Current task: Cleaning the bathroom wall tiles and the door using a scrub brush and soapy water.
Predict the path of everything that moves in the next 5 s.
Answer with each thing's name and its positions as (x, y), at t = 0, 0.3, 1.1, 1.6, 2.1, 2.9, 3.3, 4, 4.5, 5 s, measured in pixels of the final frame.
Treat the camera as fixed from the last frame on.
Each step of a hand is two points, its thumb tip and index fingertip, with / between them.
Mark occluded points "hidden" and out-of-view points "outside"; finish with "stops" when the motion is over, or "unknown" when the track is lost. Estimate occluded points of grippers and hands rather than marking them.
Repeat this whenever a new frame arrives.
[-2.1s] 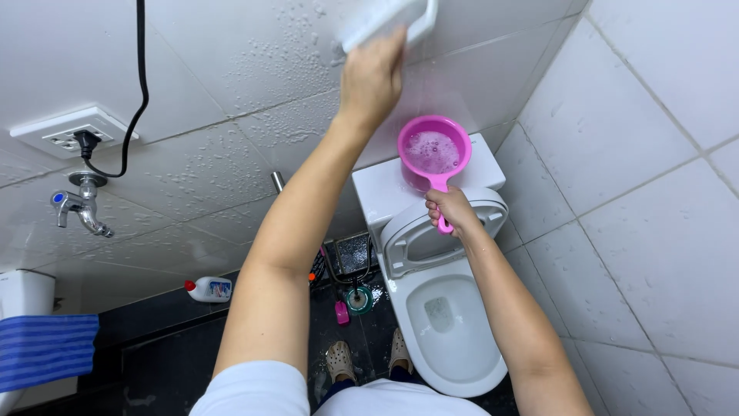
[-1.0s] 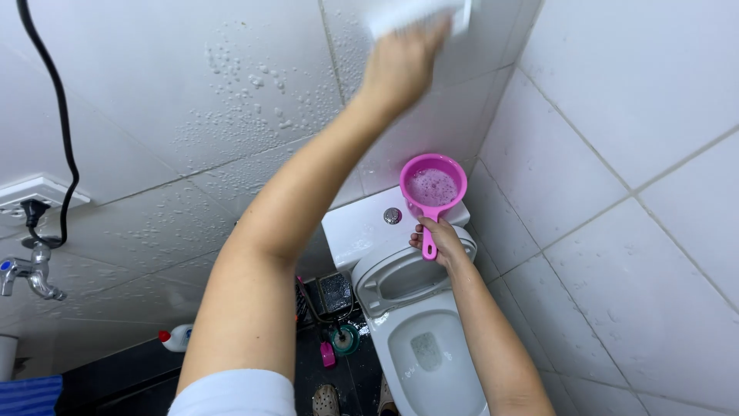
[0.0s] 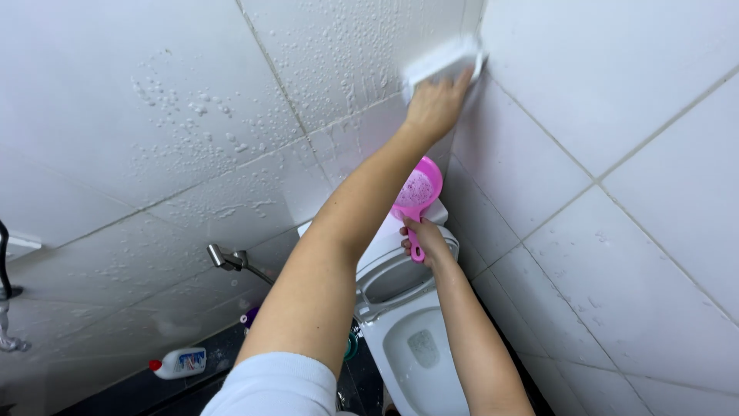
white scrub brush: (443, 64) (332, 17) (224, 149) (286, 287) (351, 339) (380, 155) (439, 108) (350, 182) (236, 219) (257, 223)
pink water dipper: (418, 188) (407, 193) (355, 262) (357, 335) (361, 352) (469, 251) (499, 229) (482, 235) (377, 266) (325, 309)
left hand: (453, 89)/(466, 62) (378, 35)/(385, 15) (247, 175)/(246, 154) (285, 312)/(292, 295) (332, 337)/(349, 326) (392, 180)/(396, 164) (456, 134)/(460, 115) (360, 206)/(367, 191) (258, 243)/(253, 232) (270, 251)/(269, 241)
right hand: (405, 217)/(404, 219) (406, 222)/(402, 224) (348, 315)/(355, 316) (352, 408)/(360, 402) (353, 415)/(357, 410) (452, 309)/(458, 307) (482, 281)/(488, 280) (469, 293)/(473, 289) (385, 331)/(388, 324) (335, 376)/(339, 369)

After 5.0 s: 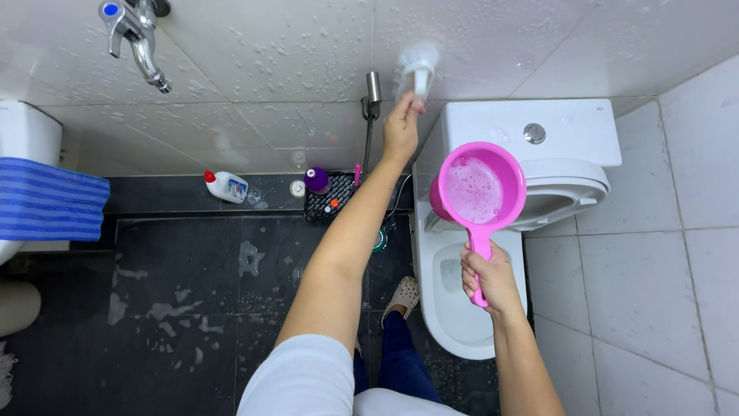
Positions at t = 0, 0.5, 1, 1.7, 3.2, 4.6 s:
white scrub brush: (418, 72) (380, 210) (350, 272) (375, 269) (414, 124) (322, 84)
pink water dipper: (479, 188) (436, 236) (373, 264) (379, 268) (413, 211) (362, 199)
left hand: (417, 108)/(419, 98) (384, 234)/(383, 218) (342, 283)/(353, 262) (377, 260)/(373, 248) (421, 137)/(423, 131) (326, 111)/(329, 102)
right hand: (464, 253)/(467, 248) (428, 294)/(434, 290) (374, 323)/(379, 314) (384, 326)/(387, 316) (406, 253)/(410, 247) (348, 243)/(352, 239)

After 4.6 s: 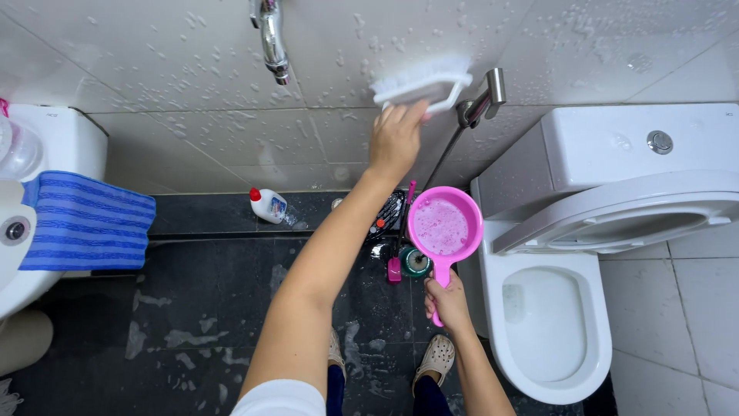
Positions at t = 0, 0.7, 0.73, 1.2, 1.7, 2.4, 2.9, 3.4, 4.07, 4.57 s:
white scrub brush: (421, 87) (334, 119) (338, 128) (346, 174) (364, 215) (362, 158) (396, 164) (342, 172) hidden hidden
pink water dipper: (445, 228) (396, 221) (394, 220) (383, 225) (386, 220) (399, 222) (389, 231) (365, 239) (335, 236) (328, 237)
left hand: (422, 120)/(427, 109) (329, 147)/(337, 142) (333, 152)/(341, 150) (345, 191)/(343, 186) (374, 237)/(372, 237) (369, 170)/(367, 168) (402, 176)/(400, 175) (341, 185)/(343, 183) (278, 178)/(284, 175) unknown
right hand: (427, 281)/(431, 275) (383, 277)/(386, 271) (381, 275)/(384, 270) (368, 279)/(373, 271) (375, 280)/(378, 266) (386, 273)/(389, 268) (373, 274)/(378, 268) (359, 278)/(361, 275) (338, 274)/(340, 272) (335, 274)/(335, 272)

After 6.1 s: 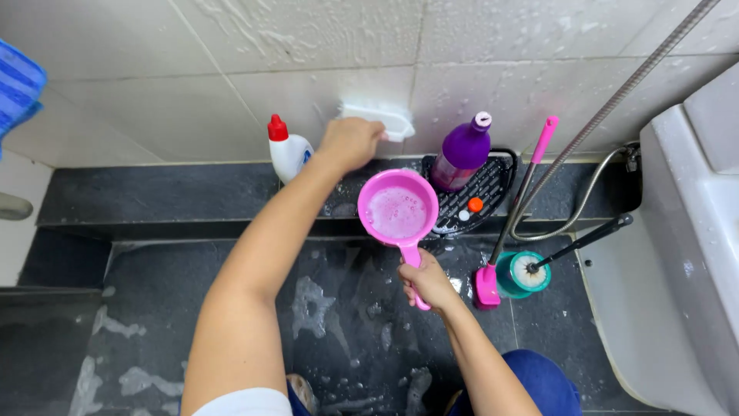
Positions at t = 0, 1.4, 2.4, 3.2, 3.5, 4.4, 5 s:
white scrub brush: (378, 121) (155, 23) (549, 195) (535, 264) (523, 276) (452, 209) (443, 223)
pink water dipper: (397, 209) (388, 170) stops
white cleaner bottle with red cap: (289, 153) (276, 161) (583, 272) (587, 297) (560, 301) (534, 282) (534, 282)
black plastic corner rack: (471, 194) (471, 194) (471, 194) (471, 194) (471, 194) (471, 194) (483, 181)
left hand: (384, 133)/(387, 129) (162, 43)/(184, 45) (509, 222)/(512, 214) (522, 279)/(525, 274) (512, 287)/(515, 285) (435, 239)/(447, 237) (425, 246)/(437, 246)
right hand: (399, 270)/(402, 261) (274, 147)/(316, 106) (600, 241)/(616, 219) (556, 307)/(575, 309) (533, 305)/(552, 309) (476, 241)/(482, 245) (467, 233)/(481, 230)

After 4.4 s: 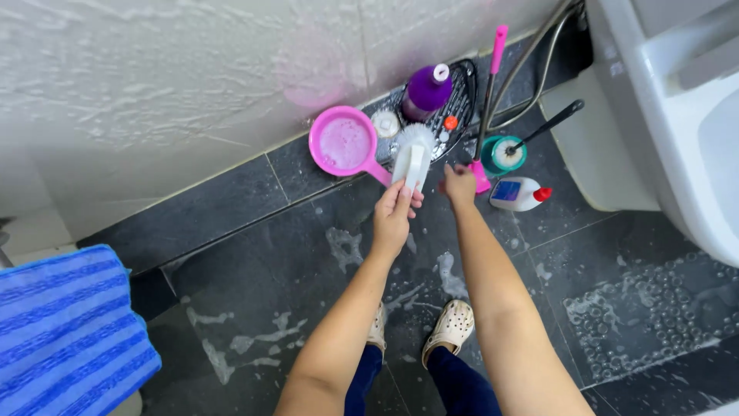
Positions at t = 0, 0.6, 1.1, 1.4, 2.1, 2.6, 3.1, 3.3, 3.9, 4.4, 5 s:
white scrub brush: (412, 158) (409, 175) (411, 197) (427, 236) (426, 234) (386, 213) (340, 214) (356, 185) (399, 27) outside outside
pink water dipper: (344, 142) (344, 142) (344, 142) (344, 142) (344, 142) (344, 142) (352, 176) (360, 184) (403, 146) (411, 134) (421, 144)
black plastic corner rack: (445, 110) (435, 122) (444, 172) (457, 230) (467, 237) (455, 283) stops
purple bottle: (426, 92) (426, 92) (450, 164) (464, 222) (482, 227) (489, 273) stops
left hand: (407, 195)/(418, 188) (400, 204)/(411, 199) (406, 221)/(415, 214) (420, 248)/(427, 245) (422, 251)/(426, 247) (385, 243)/(393, 235) (346, 231)/(343, 220) (367, 205)/(372, 193) (395, 72)/(392, 48) (416, 7)/outside (476, 7)/outside
right hand: (447, 171)/(454, 171) (436, 166)/(448, 158) (446, 210)/(452, 199) (451, 264)/(459, 256) (441, 267)/(448, 263) (410, 170)/(408, 166) (383, 222)/(390, 218) (393, 237)/(404, 231) (410, 207)/(416, 207) (412, 187)/(415, 185) (411, 178)/(416, 179)

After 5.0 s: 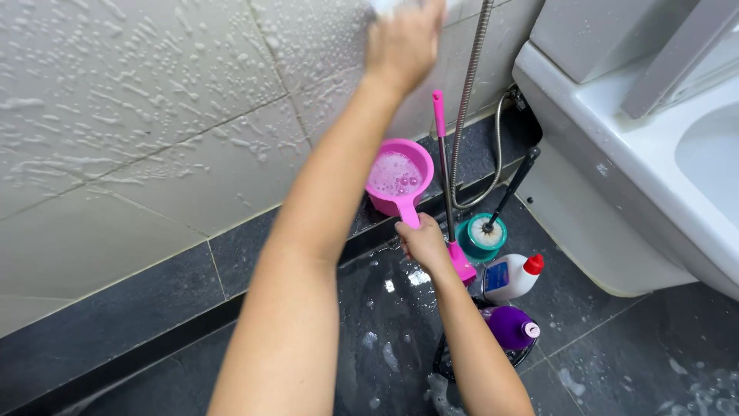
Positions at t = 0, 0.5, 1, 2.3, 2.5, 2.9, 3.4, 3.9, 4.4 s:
white scrub brush: (398, 6) (323, 83) (126, 97) (113, 237) (16, 188) (179, 231) (237, 209) (270, 162) (262, 194)
pink water dipper: (397, 174) (400, 188) (320, 223) (249, 259) (252, 267) (265, 269) (301, 254) (346, 245) (340, 247)
left hand: (434, 31)/(437, 20) (336, 116)/(338, 98) (157, 142)/(152, 120) (118, 255)/(117, 247) (57, 240)/(54, 226) (179, 246)/(188, 241) (243, 222)/(249, 215) (282, 182)/(285, 168) (265, 212)/(272, 205)
right hand: (397, 225)/(404, 226) (410, 247)/(415, 241) (352, 284)/(357, 276) (290, 304)/(297, 299) (292, 310)/(298, 305) (310, 314)/(316, 309) (334, 300)/(340, 283) (370, 293)/(380, 259) (368, 307)/(369, 280)

